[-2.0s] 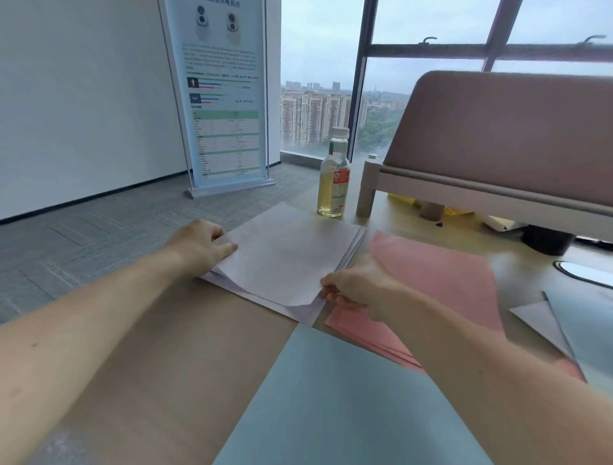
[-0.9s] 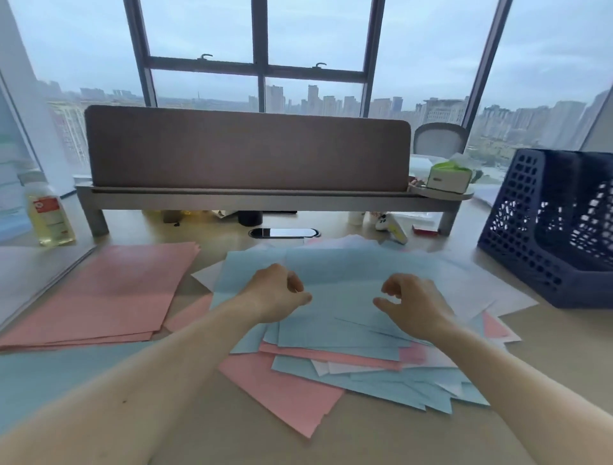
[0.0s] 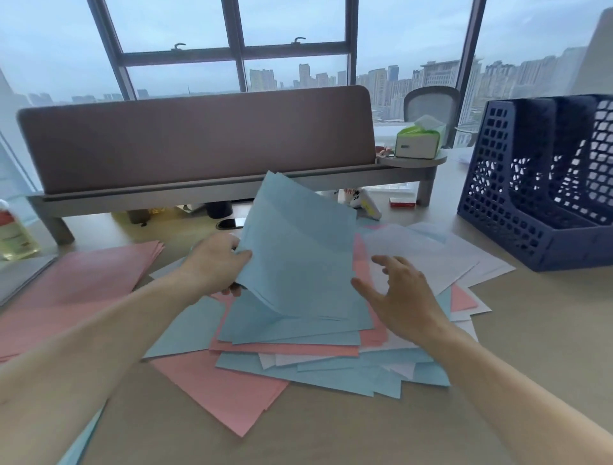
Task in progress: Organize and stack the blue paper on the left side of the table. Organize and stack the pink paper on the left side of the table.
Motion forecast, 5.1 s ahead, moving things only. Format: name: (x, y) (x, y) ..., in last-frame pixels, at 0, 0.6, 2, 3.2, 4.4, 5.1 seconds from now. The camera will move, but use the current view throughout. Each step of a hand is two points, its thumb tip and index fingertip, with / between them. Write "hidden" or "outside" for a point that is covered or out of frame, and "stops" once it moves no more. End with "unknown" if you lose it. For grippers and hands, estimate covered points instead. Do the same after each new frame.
blue paper sheets: (302, 251) (281, 286) (281, 286) (39, 301) outside outside
pink paper sheets: (364, 288) (364, 288) (364, 288) (364, 288) (364, 288) (296, 288)
left hand: (246, 253)/(244, 268) (222, 298)/(228, 306) (237, 308)/(232, 299) (30, 315)/(34, 298) outside (265, 294)/(248, 296)
right hand: (353, 278)/(373, 257) (333, 313)/(357, 291) (333, 265)/(348, 280) (150, 298)/(156, 294) (122, 355)/(156, 313) (314, 302)/(327, 279)

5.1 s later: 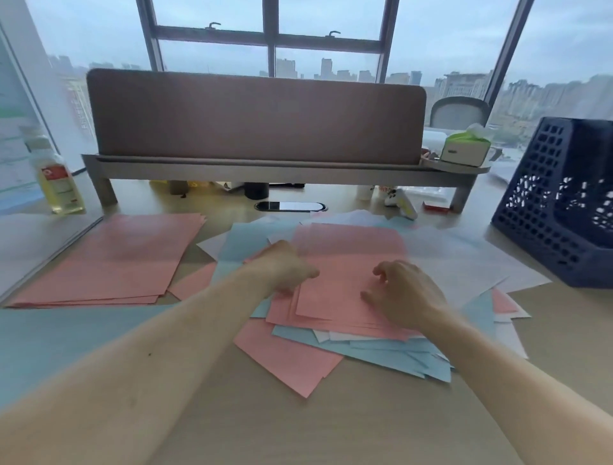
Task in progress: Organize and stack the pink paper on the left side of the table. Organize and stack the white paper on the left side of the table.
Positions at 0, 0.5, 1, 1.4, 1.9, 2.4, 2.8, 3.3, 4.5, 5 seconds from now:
pink paper sheets: (345, 273) (350, 246) (335, 271) (341, 272) (338, 188) (240, 199) (104, 251) (109, 256) (125, 258) (125, 258)
white paper sheets: (455, 267) (455, 267) (455, 267) (455, 267) (455, 267) (455, 267) (455, 267) (455, 267) (385, 280) (380, 253)
left hand: (321, 274)/(298, 275) (315, 252)/(318, 253) (294, 273)/(293, 265) (304, 267)/(311, 255) (296, 235)/(282, 204) (195, 216)/(194, 207) (68, 242)/(69, 240) (85, 250)/(73, 238) (343, 251)/(351, 252) (359, 212)/(362, 218)
right hand: (364, 288)/(374, 269) (390, 270)/(409, 256) (379, 263)/(394, 269) (379, 256)/(394, 268) (368, 238)/(375, 212) (290, 218)/(286, 210) (160, 243)/(173, 245) (164, 244)/(180, 233) (399, 280)/(409, 262) (456, 292)/(457, 270)

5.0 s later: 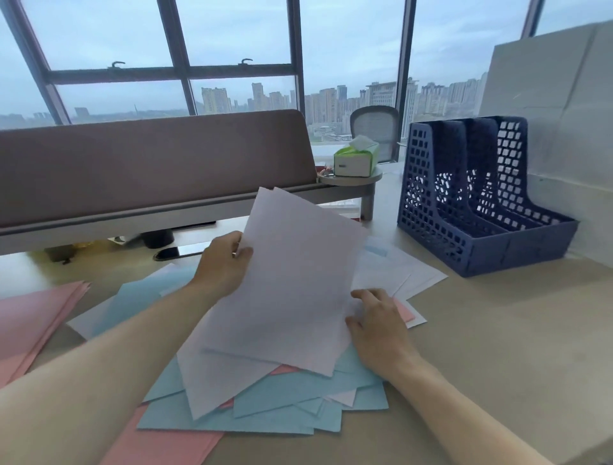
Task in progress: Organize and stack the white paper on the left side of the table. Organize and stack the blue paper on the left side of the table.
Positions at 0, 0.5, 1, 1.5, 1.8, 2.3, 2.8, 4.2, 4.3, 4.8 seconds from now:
white paper sheets: (287, 283) (308, 311) (283, 297) (250, 313) (215, 233) (190, 243) outside outside stops
blue paper sheets: hidden (366, 282) (366, 282) (366, 282) (366, 282) (366, 282) (366, 282) (366, 282) (366, 282) (334, 286)
left hand: (244, 249)/(248, 255) (298, 286)/(284, 265) (253, 270)/(259, 274) (205, 285)/(211, 277) (141, 248)/(138, 241) (114, 293)/(119, 271) outside (1, 338)/(2, 342) (90, 332)/(92, 335) (271, 310)/(257, 306)
right hand: (352, 314)/(353, 289) (356, 282)/(389, 267) (327, 286)/(343, 288) (276, 301)/(280, 286) (255, 257)/(247, 238) (213, 249)/(206, 253) outside (78, 324)/(94, 339) (162, 315)/(177, 329) (305, 325)/(311, 311)

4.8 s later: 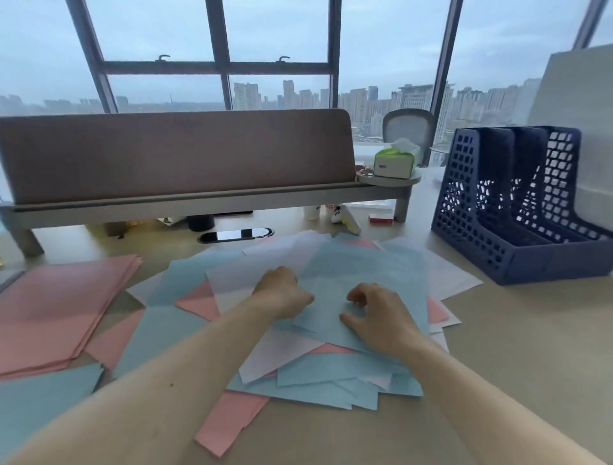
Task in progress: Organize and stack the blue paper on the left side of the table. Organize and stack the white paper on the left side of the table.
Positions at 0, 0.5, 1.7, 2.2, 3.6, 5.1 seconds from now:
blue paper sheets: (364, 283) (362, 285) (289, 226) (277, 229) (13, 449) outside
white paper sheets: (263, 273) (263, 273) (263, 273) (263, 273) (263, 273) (310, 291)
left hand: (312, 296)/(298, 291) (321, 293)/(323, 288) (230, 278)/(231, 254) (220, 282)/(231, 269) outside (276, 293)/(267, 295)
right hand: (343, 313)/(349, 301) (342, 314)/(349, 298) (318, 283)/(326, 256) (302, 271)/(301, 260) (38, 444)/(87, 390) (298, 320)/(313, 291)

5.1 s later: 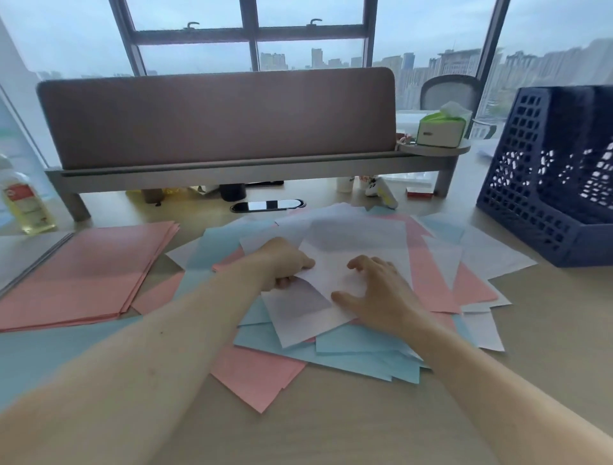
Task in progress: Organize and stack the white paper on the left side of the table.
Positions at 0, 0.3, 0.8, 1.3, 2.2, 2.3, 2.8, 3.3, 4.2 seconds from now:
white paper sheets: (345, 264) (322, 277) (328, 274) (297, 283) (268, 207) (256, 197) (170, 221) outside outside
left hand: (311, 262)/(303, 263) (279, 293)/(280, 299) (288, 285)/(282, 284) (252, 284)/(257, 271) (217, 238)/(218, 214) (206, 235)/(200, 213) (114, 248)/(120, 230) outside outside
right hand: (334, 291)/(350, 263) (349, 273)/(365, 249) (358, 260)/(377, 245) (347, 250)/(363, 243) (313, 232)/(309, 214) (297, 225)/(297, 211) (215, 225)/(205, 222) outside/(1, 268) outside

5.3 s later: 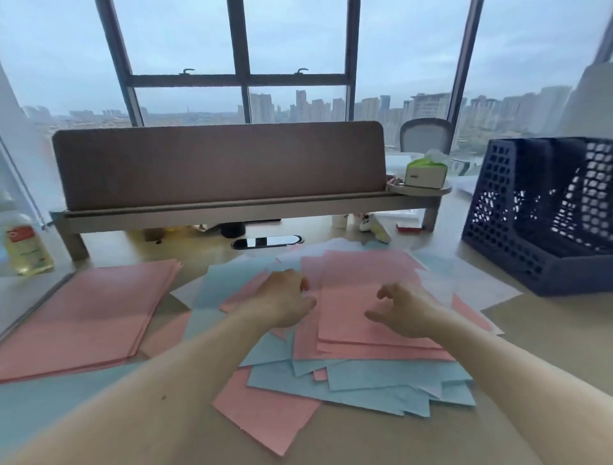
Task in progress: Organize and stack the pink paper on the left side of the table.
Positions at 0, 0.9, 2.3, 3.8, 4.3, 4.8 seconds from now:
pink paper sheets: (362, 297) (372, 274) (362, 300) (96, 284) (81, 318) (89, 319)
left hand: (312, 298)/(305, 287) (337, 283)/(337, 287) (322, 291)/(327, 296) (18, 292)/(19, 313) (14, 326)/outside (36, 327)/(19, 323)
right hand: (364, 310)/(379, 294) (387, 303)/(400, 278) (390, 318)/(408, 288) (152, 279)/(158, 289) (128, 305)/(140, 315) (127, 311)/(134, 303)

